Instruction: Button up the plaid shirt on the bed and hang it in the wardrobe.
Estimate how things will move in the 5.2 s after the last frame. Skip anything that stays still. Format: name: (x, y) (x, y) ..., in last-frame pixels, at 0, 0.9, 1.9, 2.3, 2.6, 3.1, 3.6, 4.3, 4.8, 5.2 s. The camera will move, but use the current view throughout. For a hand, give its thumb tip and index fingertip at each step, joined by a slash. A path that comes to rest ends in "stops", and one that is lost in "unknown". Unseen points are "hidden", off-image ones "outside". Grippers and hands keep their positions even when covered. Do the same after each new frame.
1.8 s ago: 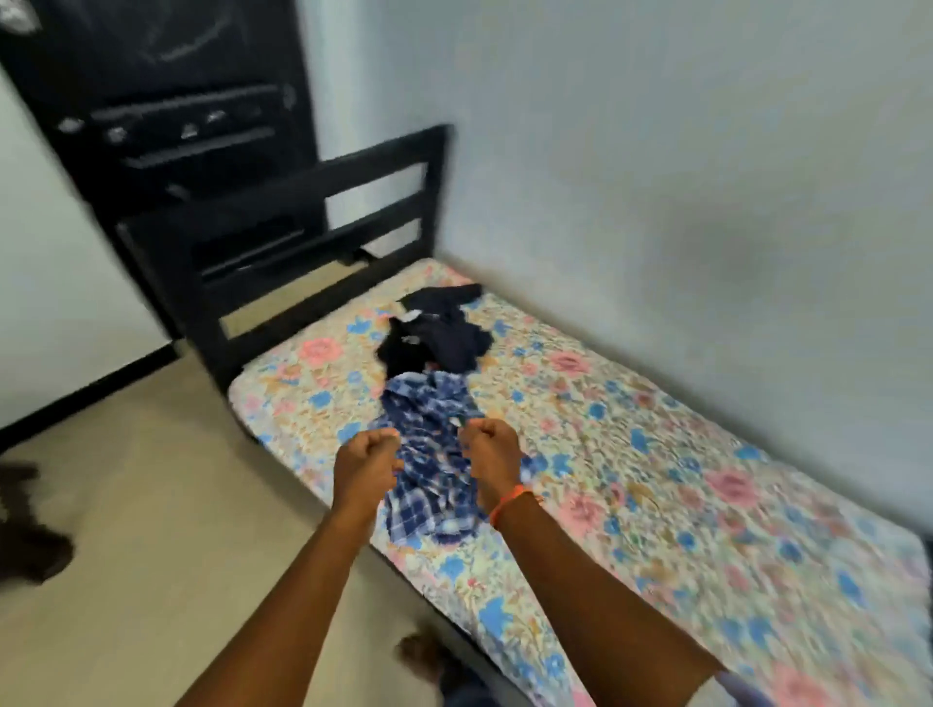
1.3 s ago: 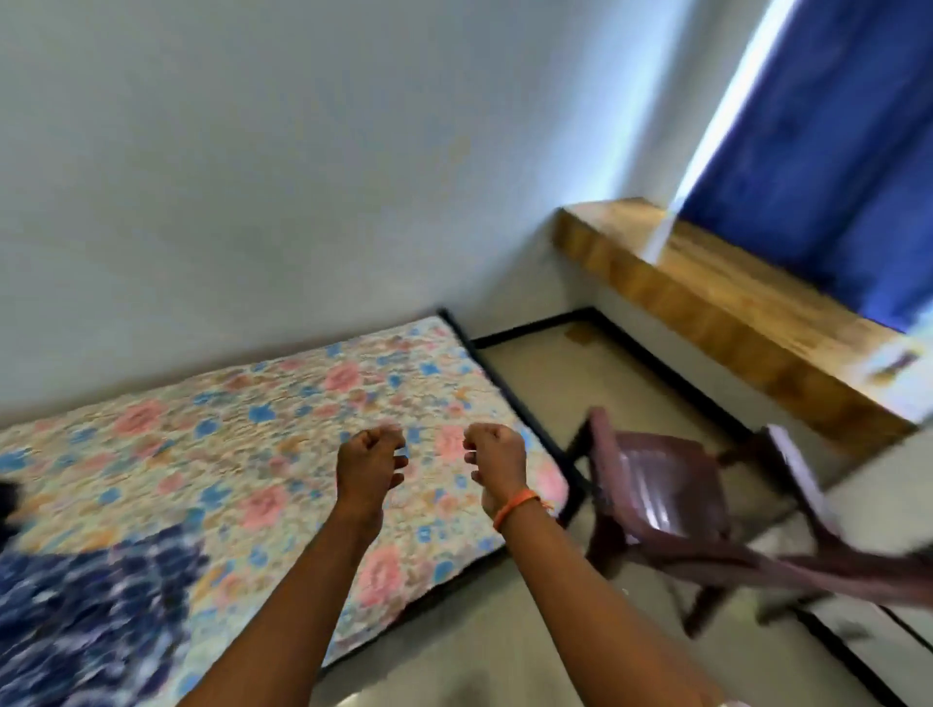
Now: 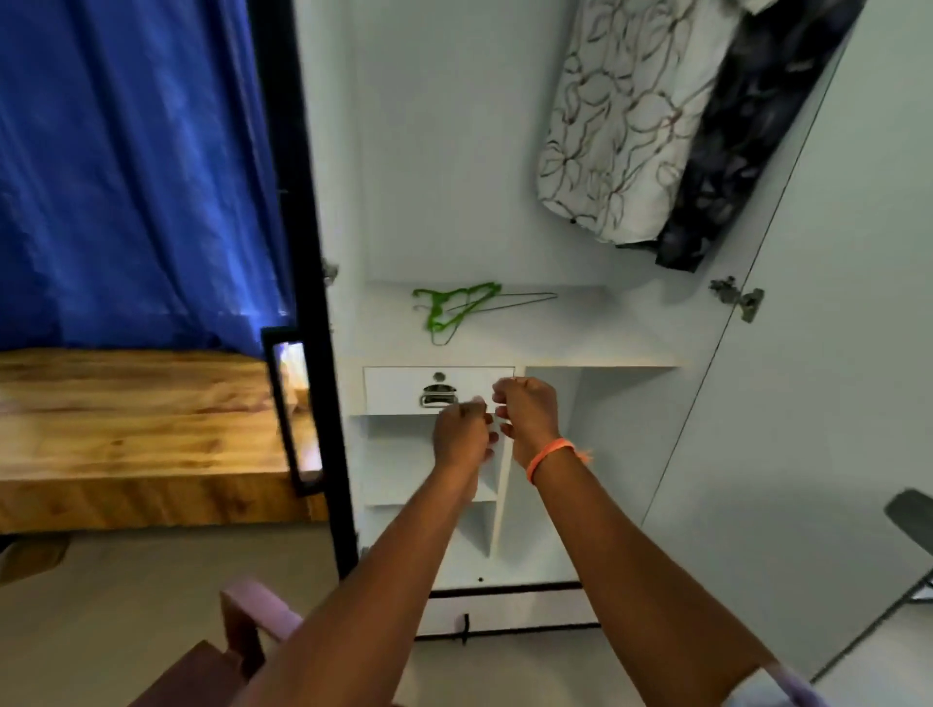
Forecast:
green plastic hanger: (455, 305) (477, 286) (438, 320) (463, 423) (432, 706) hidden hidden hidden hidden hidden
left hand: (476, 403)/(492, 413) (454, 318)/(430, 317) (414, 383)/(413, 395) (462, 491)/(451, 503) outside unknown
right hand: (497, 391)/(493, 393) (480, 324)/(479, 326) (449, 316)/(449, 312) (459, 425)/(452, 431) (411, 659)/(410, 699) unknown

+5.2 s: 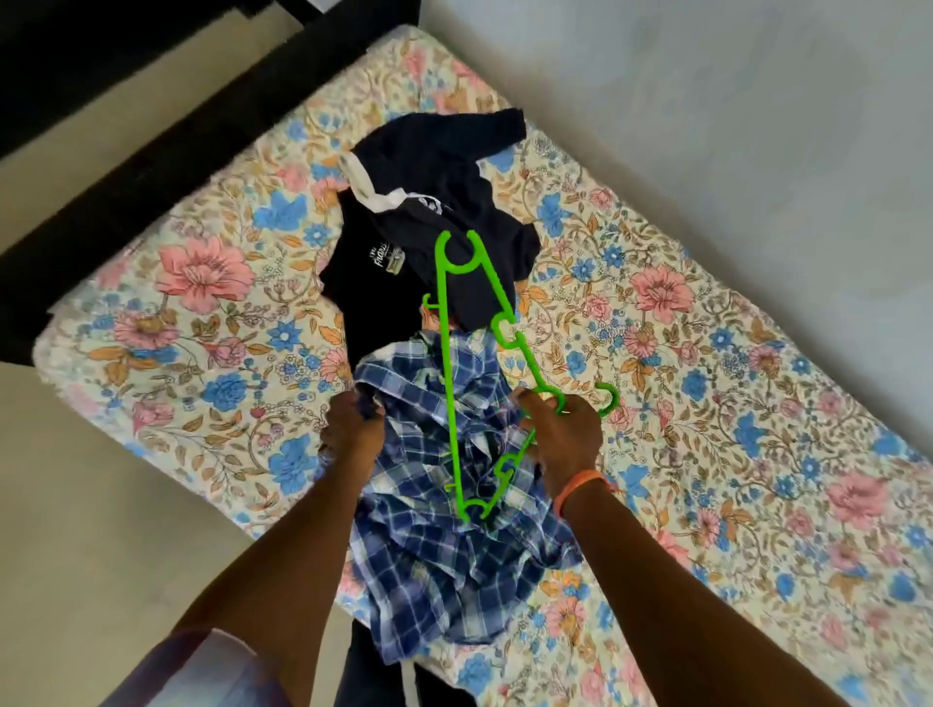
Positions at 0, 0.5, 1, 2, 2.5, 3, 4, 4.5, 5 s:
blue plaid shirt: (455, 488) (480, 519) hidden hidden hidden hidden outside hidden hidden
green plastic hanger: (499, 386) (641, 249) hidden hidden hidden hidden hidden hidden hidden
left hand: (376, 410)/(370, 415) (429, 286)/(430, 284) unknown
right hand: (518, 386)/(536, 408) (638, 287)/(638, 299) unknown

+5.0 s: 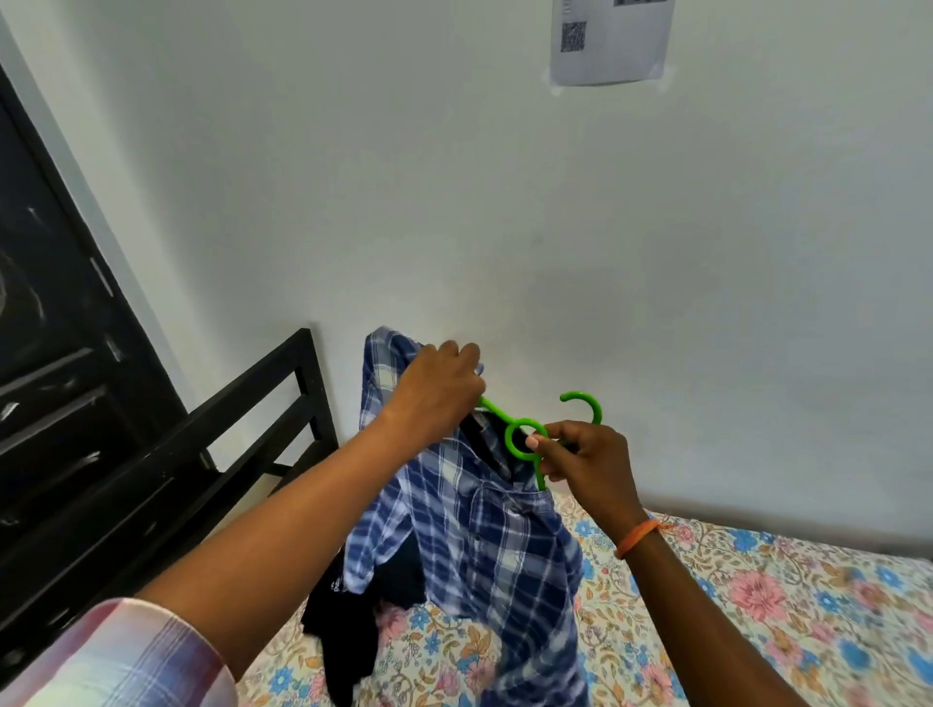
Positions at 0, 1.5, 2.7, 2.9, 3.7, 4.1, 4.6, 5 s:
blue plaid shirt: (488, 525) (469, 541) (528, 486) (530, 473) (554, 511) (557, 499) (615, 524) (611, 535)
green plastic hanger: (518, 437) (492, 449) (559, 373) (579, 372) (552, 371) (597, 364) (624, 352) (606, 363)
left hand: (440, 401)/(449, 390) (428, 402)/(437, 376) (402, 394)/(405, 379) (388, 367)/(398, 386) (558, 523)/(531, 497) (536, 438)/(529, 467) (508, 502)/(489, 524) (510, 491)/(497, 509)
right hand: (530, 438)/(530, 441) (572, 416)/(567, 425) (561, 372)/(564, 381) (581, 375)/(583, 383) (555, 367)/(556, 359) (604, 360)/(600, 351) (642, 298)/(628, 316) (627, 304)/(614, 316)

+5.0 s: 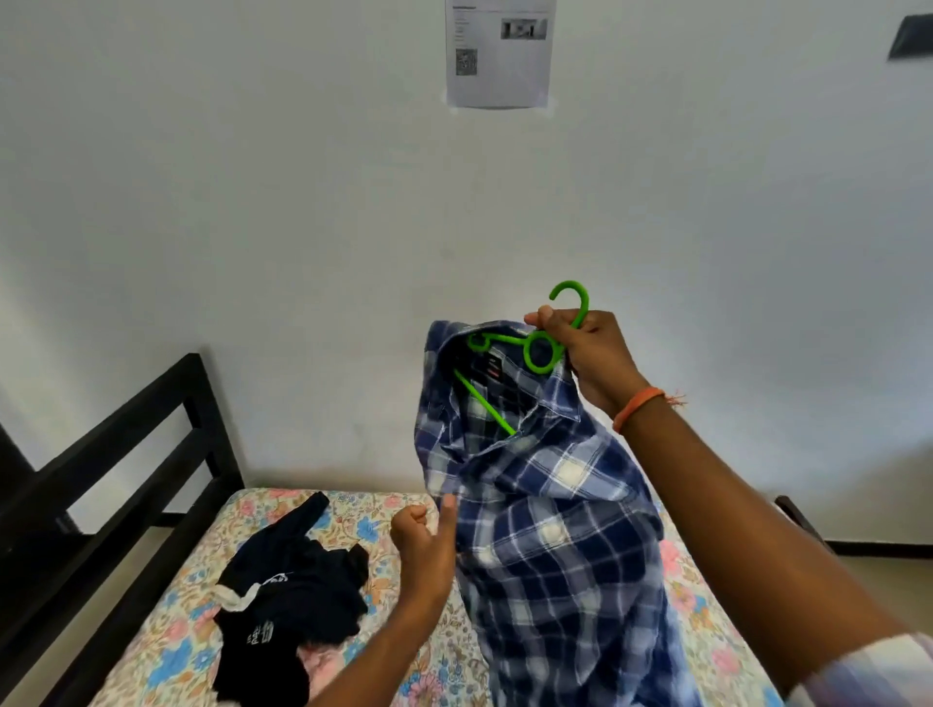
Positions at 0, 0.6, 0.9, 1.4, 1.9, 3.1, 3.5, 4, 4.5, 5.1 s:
blue plaid shirt: (547, 525) (491, 447) (504, 451) (528, 477) (543, 541) (497, 562) (545, 626) (623, 671) outside outside
green plastic hanger: (528, 366) (512, 317) (529, 299) (519, 353) (545, 395) (535, 429) (560, 471) (601, 495) (538, 597) (517, 584)
left hand: (448, 499)/(435, 519) (572, 512)/(548, 530) (483, 586)/(476, 585) (439, 429)/(415, 427) (452, 374)/(451, 379) (472, 420)/(470, 423) (503, 474)/(494, 481) (548, 498)/(533, 526) (498, 604)/(493, 618) (487, 589)/(483, 584)
right hand: (542, 310)/(532, 322) (545, 262)/(531, 272) (559, 237)/(544, 256) (527, 271)/(506, 295) (548, 318)/(523, 334) (596, 417)/(613, 462) (658, 478)/(677, 506) (682, 481)/(730, 514) (585, 585)/(608, 604) (559, 580)/(563, 589)

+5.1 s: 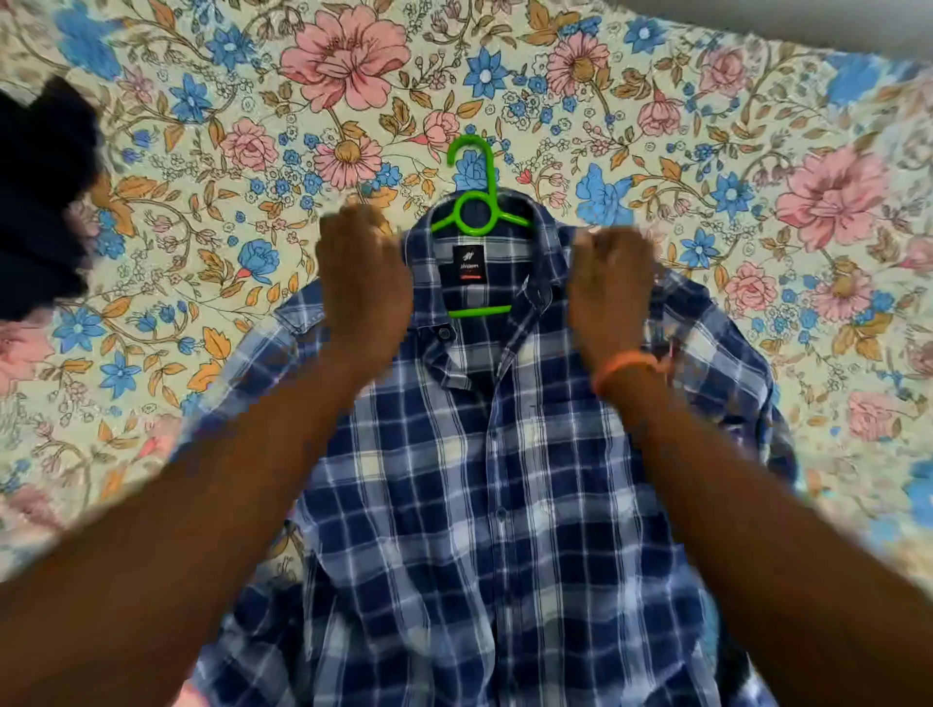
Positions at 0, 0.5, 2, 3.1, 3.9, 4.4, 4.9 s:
blue plaid shirt: (496, 488) (491, 475) (487, 483) (484, 475) (485, 464) stops
left hand: (383, 237)/(376, 224) (451, 360)/(460, 353) (474, 351)/(478, 370) (445, 317)/(467, 280) (457, 278)/(460, 286) (467, 266)/(473, 283) (470, 277)/(475, 287)
right hand: (580, 236)/(583, 255) (500, 351)/(504, 358) (476, 362)/(480, 370) (481, 294)/(492, 322) (497, 293)/(503, 300) (508, 293)/(514, 296) (521, 284)/(525, 283)

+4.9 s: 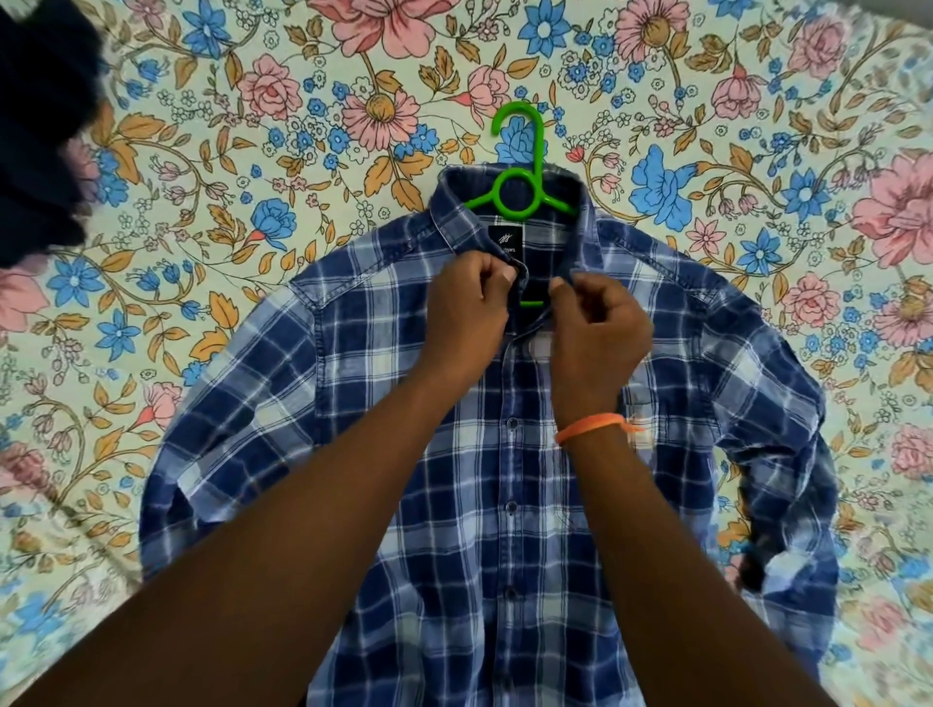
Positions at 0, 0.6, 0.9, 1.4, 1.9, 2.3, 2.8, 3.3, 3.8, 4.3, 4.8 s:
blue plaid shirt: (506, 469) (505, 470) (507, 468) (509, 470) (508, 469) (509, 470) (506, 471) (530, 481) (453, 561) (475, 519) (495, 518)
left hand: (507, 266)/(510, 278) (501, 273)/(511, 288) (504, 273)/(514, 283) (520, 263)/(516, 288) (509, 266)/(512, 278) (501, 259)/(513, 281) (457, 290)/(466, 276) (253, 671)/outside (70, 606)/(111, 623) (209, 656)/(194, 647) outside/(252, 686)
right hand: (563, 280)/(567, 280) (525, 284)/(518, 280) (521, 290)/(522, 286) (522, 286)/(530, 284) (515, 283)/(530, 274) (515, 279)/(522, 271) (533, 306)/(537, 295) (294, 576)/(302, 583) (167, 646)/(142, 656) (308, 492)/(288, 514) (353, 601)/(336, 564)

